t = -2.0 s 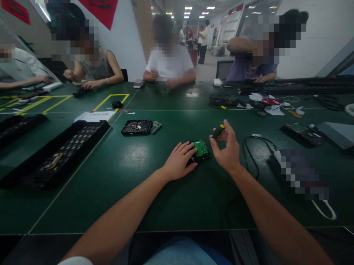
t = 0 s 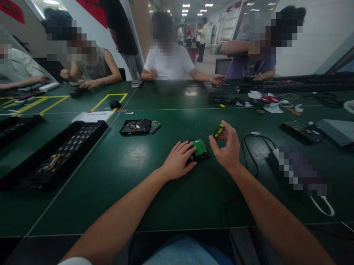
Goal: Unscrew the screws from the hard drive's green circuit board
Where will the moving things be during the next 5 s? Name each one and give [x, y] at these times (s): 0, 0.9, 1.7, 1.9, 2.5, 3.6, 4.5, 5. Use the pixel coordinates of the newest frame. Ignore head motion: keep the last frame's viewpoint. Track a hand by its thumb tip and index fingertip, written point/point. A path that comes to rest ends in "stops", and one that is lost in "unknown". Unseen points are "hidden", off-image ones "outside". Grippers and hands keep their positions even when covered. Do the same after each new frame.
right hand: [211, 137]/[222, 121] [211, 137]/[221, 121] [209, 139]/[217, 123] [212, 138]/[221, 121] [211, 138]/[221, 121] [212, 138]/[219, 121] [213, 126]/[214, 120] [212, 129]/[215, 122]

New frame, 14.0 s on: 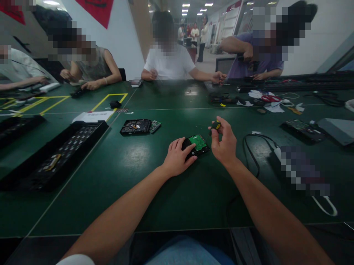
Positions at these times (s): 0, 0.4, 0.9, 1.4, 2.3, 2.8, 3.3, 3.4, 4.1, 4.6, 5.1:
left hand: [195, 157]/[195, 144] [195, 157]/[195, 144] [195, 157]/[195, 144] [195, 157]/[195, 144] [195, 157]/[195, 145] [196, 157]/[196, 144] [197, 164]/[198, 147] [198, 166]/[198, 148] stops
right hand: [213, 130]/[217, 116] [211, 131]/[213, 118] [209, 131]/[216, 118] [209, 132]/[215, 118] [214, 113]/[214, 119] [224, 113]/[215, 121] [226, 115]/[216, 123] [227, 116]/[215, 126] [226, 117]/[214, 126] [220, 118]/[214, 125] [221, 117]/[215, 126]

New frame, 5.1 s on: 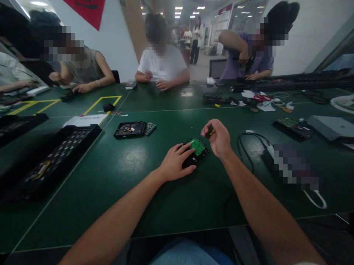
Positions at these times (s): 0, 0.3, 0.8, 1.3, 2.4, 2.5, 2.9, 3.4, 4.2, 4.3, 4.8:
left hand: [194, 168]/[195, 149] [195, 168]/[195, 149] [194, 168]/[195, 149] [194, 167]/[195, 149] [195, 168]/[195, 149] [195, 168]/[195, 149] [195, 168]/[195, 149] [195, 168]/[195, 149] [192, 157]/[195, 149] [192, 157]/[195, 149] [194, 161]/[195, 149]
right hand: [214, 118]/[209, 126] [213, 118]/[212, 124] [217, 117]/[210, 127] [218, 116]/[210, 126] [216, 118]/[211, 125] [219, 117]/[210, 126] [211, 118]/[207, 125] [225, 115]/[211, 126] [217, 117]/[210, 123] [216, 117]/[212, 124] [220, 116]/[210, 126]

